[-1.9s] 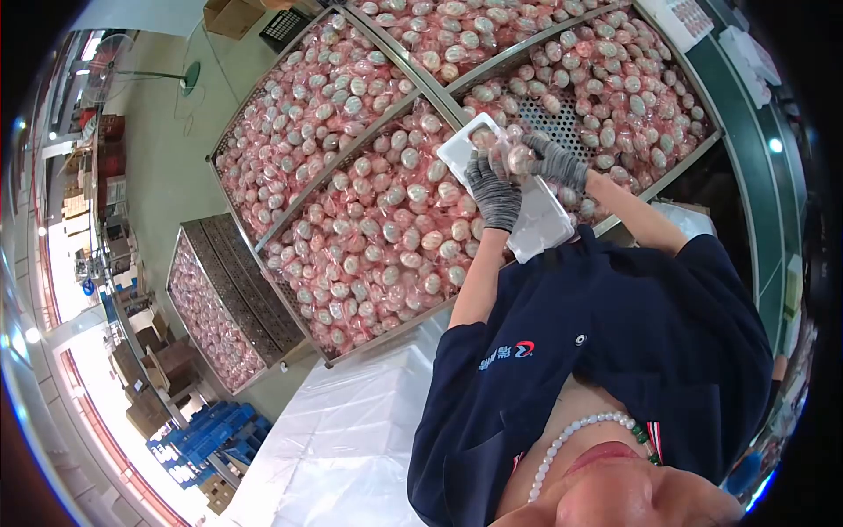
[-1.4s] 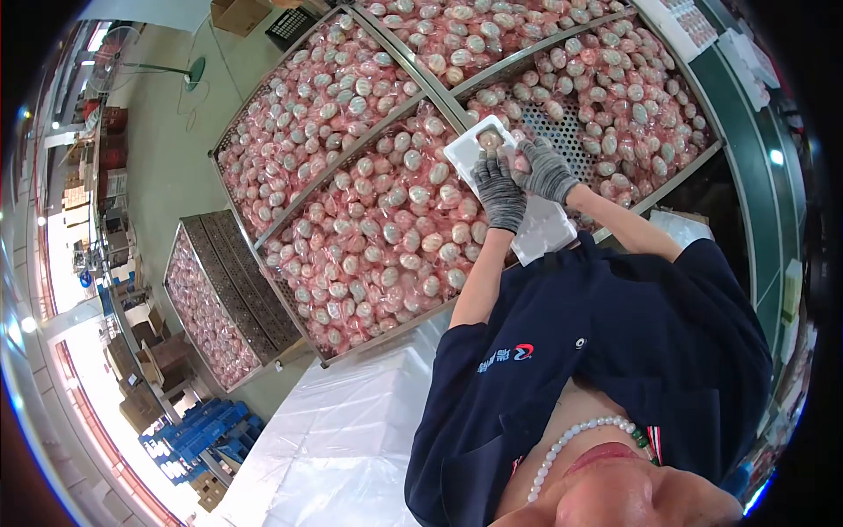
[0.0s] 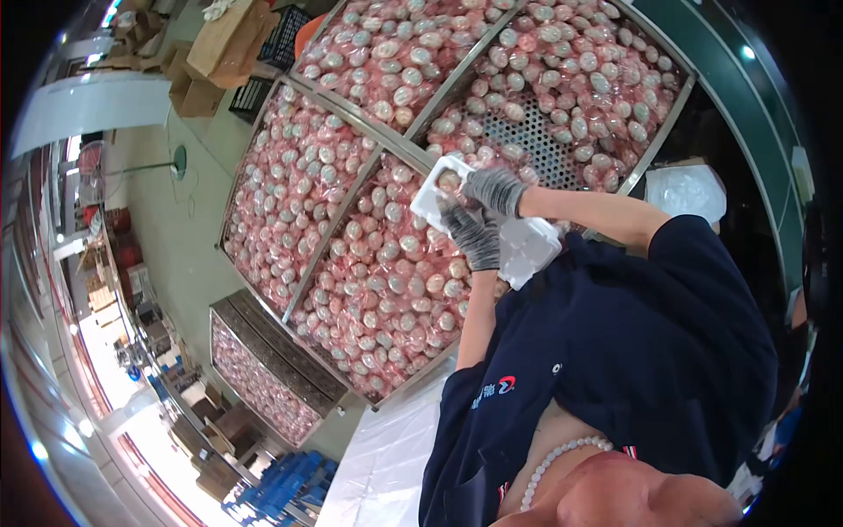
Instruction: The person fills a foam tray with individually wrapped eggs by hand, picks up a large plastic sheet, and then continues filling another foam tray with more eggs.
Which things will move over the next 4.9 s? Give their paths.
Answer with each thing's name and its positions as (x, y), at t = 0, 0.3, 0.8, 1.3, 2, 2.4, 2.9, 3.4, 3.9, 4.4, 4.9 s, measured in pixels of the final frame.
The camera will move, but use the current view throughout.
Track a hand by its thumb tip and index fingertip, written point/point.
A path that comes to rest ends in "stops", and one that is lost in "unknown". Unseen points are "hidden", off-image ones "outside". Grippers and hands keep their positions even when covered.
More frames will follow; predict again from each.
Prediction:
egg in pink plastic wrap: hidden hidden hidden (553, 202) (522, 180) (495, 217) (482, 217) (491, 213) (500, 211) (497, 214) (494, 219)
left hand: (486, 209)/(450, 197) (487, 209)/(463, 192) (488, 211)/(465, 193) (487, 215)/(467, 197) (495, 224)/(477, 210) (501, 235)/(475, 216) (496, 238)/(467, 221) (504, 236)/(474, 217) (502, 237)/(477, 216) (501, 236)/(479, 214) (493, 237)/(478, 222)
right hand: (477, 194)/(477, 191) (476, 191)/(476, 189) (467, 194)/(471, 194) (555, 203)/(556, 194) (529, 200)/(521, 163) (496, 226)/(501, 210) (486, 211)/(494, 204) (493, 221)/(504, 205) (512, 228)/(487, 205) (510, 224)/(499, 207) (498, 220)/(488, 211)

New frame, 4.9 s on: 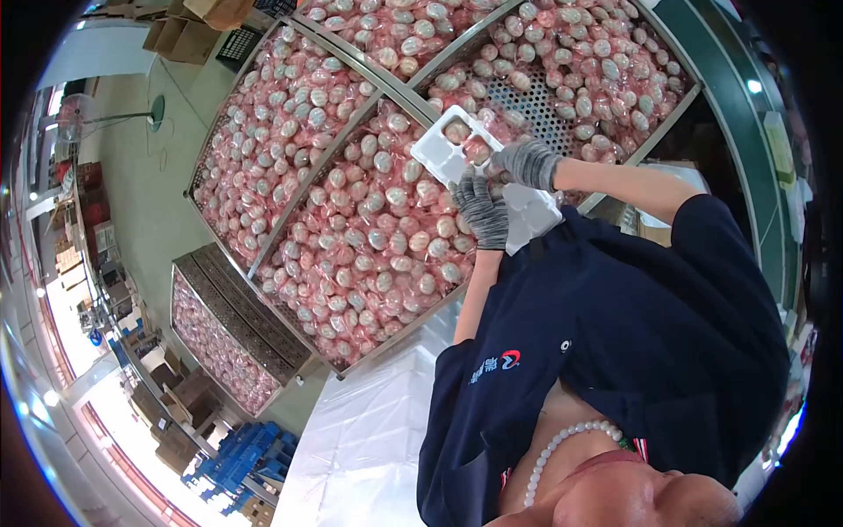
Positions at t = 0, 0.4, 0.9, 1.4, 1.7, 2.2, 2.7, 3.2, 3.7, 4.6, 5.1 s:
egg in pink plastic wrap: hidden hidden hidden (515, 128) (537, 117) (528, 200) (519, 190) (515, 190) (508, 200) (513, 192) (516, 186)
left hand: (495, 192)/(481, 175) (502, 187)/(494, 169) (500, 181)/(495, 165) (498, 178)/(491, 161) (506, 189)/(495, 172) (512, 199)/(497, 174) (508, 199)/(500, 184) (504, 203)/(499, 180) (508, 213)/(494, 188) (511, 196)/(498, 188) (519, 189)/(498, 188)
right hand: (503, 175)/(493, 165) (495, 166)/(498, 165) (516, 112)/(518, 104) (513, 137)/(522, 124) (540, 123)/(545, 111) (525, 202)/(525, 186) (531, 200)/(520, 185) (515, 196)/(519, 178) (513, 193)/(518, 192) (521, 182)/(517, 178) (507, 110)/(521, 106)

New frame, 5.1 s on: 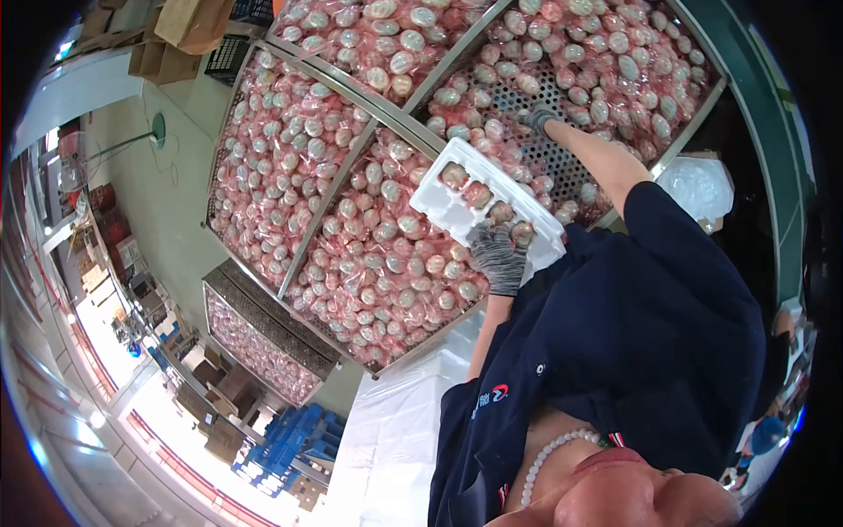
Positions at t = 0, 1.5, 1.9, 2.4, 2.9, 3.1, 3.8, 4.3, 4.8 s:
white foam egg tray: (489, 211) (485, 228) (483, 227) (486, 222) (491, 217) (492, 215) (493, 203) (489, 199) (492, 219)
egg in pink plastic wrap: (523, 128) (432, 189) (431, 189) (434, 187) (436, 186) (438, 185) (443, 179) stops
egg in pink plastic wrap: hidden hidden hidden hidden hidden hidden (529, 85) (523, 98) (464, 205)
left hand: (527, 231)/(506, 229) (480, 208)/(434, 206) (477, 209)/(430, 209) (486, 201)/(435, 201) (488, 201)/(440, 200) (488, 199)/(439, 197) (488, 203)/(452, 191) (487, 200)/(448, 191) (482, 218)/(447, 211)
right hand: (516, 119)/(531, 109) (435, 202)/(426, 180) (432, 199)/(425, 186) (434, 192)/(430, 182) (436, 188)/(434, 180) (443, 198)/(446, 185) (529, 87)/(537, 79) (520, 106)/(526, 88) (475, 220)/(470, 203)

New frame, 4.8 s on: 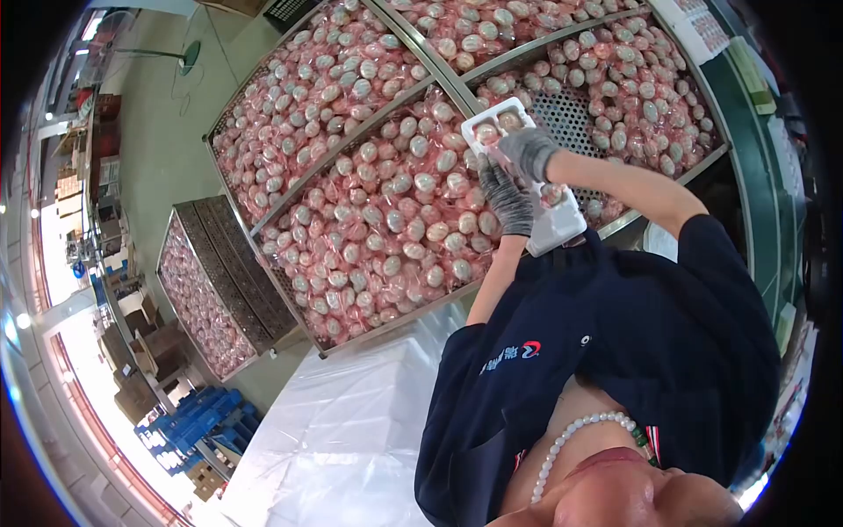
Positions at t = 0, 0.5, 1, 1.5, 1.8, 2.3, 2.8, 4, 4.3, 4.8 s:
egg in pink plastic wrap: hidden hidden hidden hidden hidden hidden hidden (572, 158) (583, 137) (521, 184)
left hand: (513, 176)/(487, 154) (516, 177)/(489, 157) (516, 178)/(490, 156) (519, 173)/(485, 159) (518, 178)/(483, 156) (509, 175)/(488, 157) (515, 178)/(497, 159) (515, 185)/(492, 164) (529, 192)/(500, 171) (520, 213)/(495, 184)
right hand: (512, 169)/(509, 155) (512, 158)/(508, 144) (501, 155)/(505, 145) (500, 159)/(496, 150) (500, 154)/(489, 143) (513, 167)/(509, 159) (514, 161)/(510, 155) (578, 162)/(583, 153) (587, 135)/(583, 131) (520, 198)/(524, 172)

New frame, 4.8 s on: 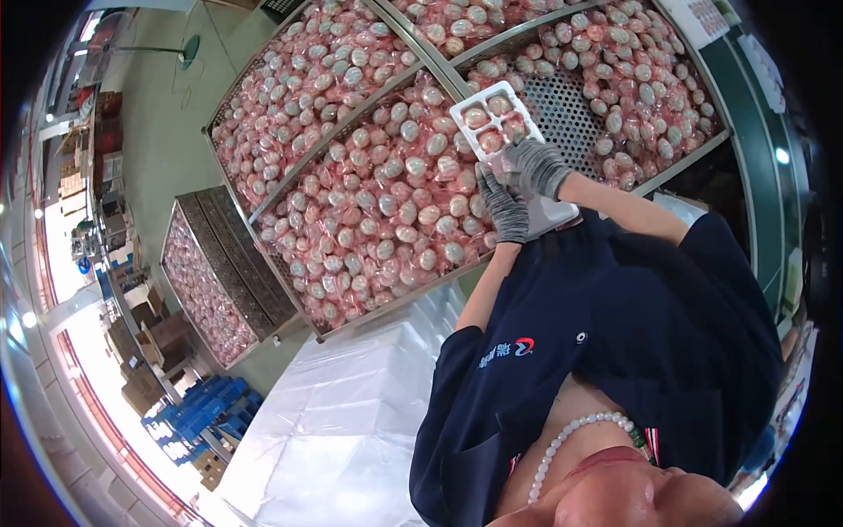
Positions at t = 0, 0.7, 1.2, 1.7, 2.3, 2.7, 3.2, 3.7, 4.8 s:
egg in pink plastic wrap: hidden hidden hidden hidden hidden hidden (604, 107) (600, 121) (571, 187)
left hand: (509, 194)/(482, 166) (511, 188)/(490, 161) (520, 183)/(484, 163) (522, 180)/(489, 160) (508, 192)/(496, 176) (511, 192)/(487, 169) (518, 196)/(489, 171) (533, 193)/(522, 173) (537, 187)/(521, 166)
right hand: (506, 179)/(511, 153) (506, 179)/(497, 158) (511, 167)/(505, 154) (508, 167)/(508, 163) (498, 183)/(496, 177) (520, 169)/(515, 162) (609, 119)/(608, 114) (605, 109)/(596, 119) (560, 196)/(576, 173)

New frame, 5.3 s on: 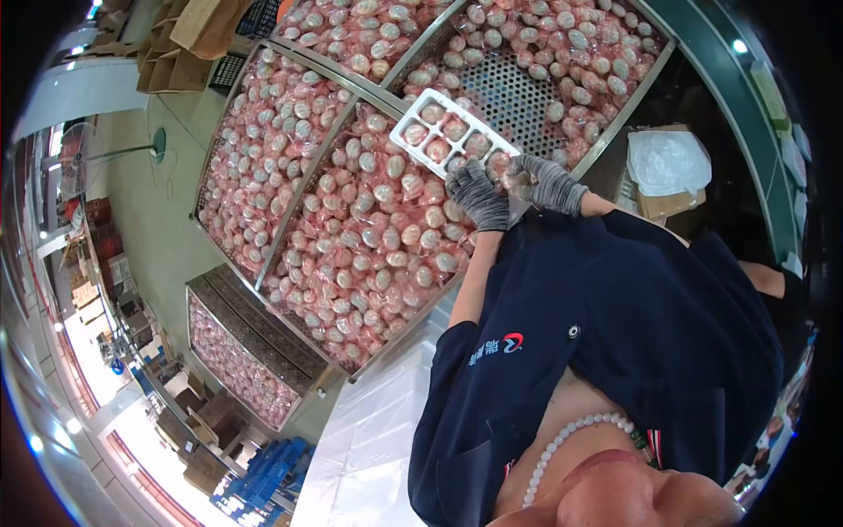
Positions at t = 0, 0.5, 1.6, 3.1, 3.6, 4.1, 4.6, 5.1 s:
egg in pink plastic wrap: (518, 178) (531, 164) hidden (515, 184) hidden hidden hidden hidden
egg in pink plastic wrap: hidden hidden hidden (519, 164) (485, 183) stops
left hand: (496, 177)/(469, 159) (492, 171)/(469, 161) (494, 173)/(473, 159) (475, 191)/(451, 175) (480, 190)/(449, 173) (483, 194)/(450, 171) (490, 202)/(451, 170) (475, 200)/(453, 171)
right hand: (518, 195)/(512, 173) (532, 176)/(528, 157) (522, 188)/(525, 181) (526, 177)/(514, 149) (480, 195)/(486, 169) (499, 186)/(486, 162) (492, 195)/(477, 167) (495, 196)/(479, 172)

